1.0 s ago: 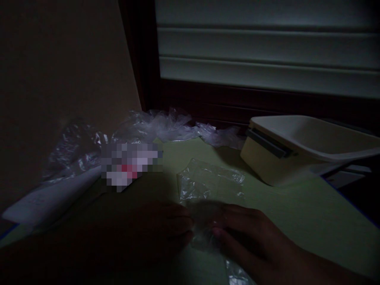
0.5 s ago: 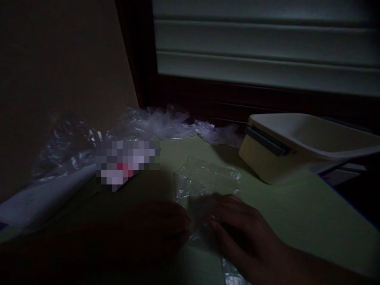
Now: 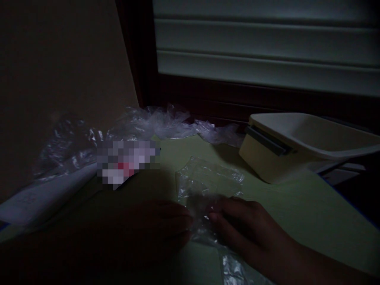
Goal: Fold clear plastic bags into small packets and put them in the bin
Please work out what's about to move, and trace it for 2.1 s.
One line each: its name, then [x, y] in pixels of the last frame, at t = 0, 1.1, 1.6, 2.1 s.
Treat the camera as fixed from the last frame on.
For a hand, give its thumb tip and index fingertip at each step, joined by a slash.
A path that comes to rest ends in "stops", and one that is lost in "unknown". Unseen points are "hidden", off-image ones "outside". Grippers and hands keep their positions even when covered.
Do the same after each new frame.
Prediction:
left hand: [188, 237]/[188, 238] [193, 229]/[202, 221] [188, 223]/[200, 204] [191, 230]/[202, 217]
right hand: [211, 215]/[212, 235] [209, 219]/[201, 223] [211, 218]/[202, 222] [212, 210]/[206, 188]

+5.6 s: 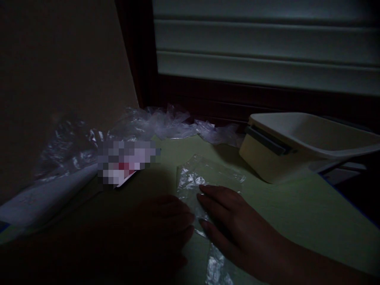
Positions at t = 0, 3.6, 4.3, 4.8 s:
clear plastic bag: [203, 209] [213, 208] [214, 204] [213, 205]
left hand: [192, 249]/[190, 235] [206, 251]/[199, 244] [215, 243]/[204, 238] [214, 246]/[206, 241]
right hand: [206, 223]/[196, 199] [230, 230]/[236, 250] [237, 230]/[236, 243] [233, 232]/[226, 231]

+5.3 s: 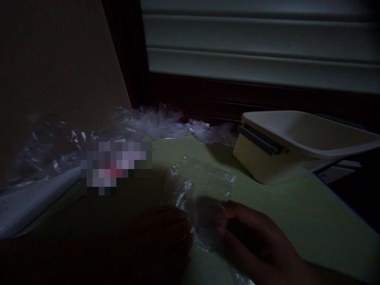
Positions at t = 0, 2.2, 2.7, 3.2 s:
right hand: [221, 229]/[218, 238] [218, 215]/[203, 212] [215, 230]/[192, 217] [215, 228]/[194, 220]

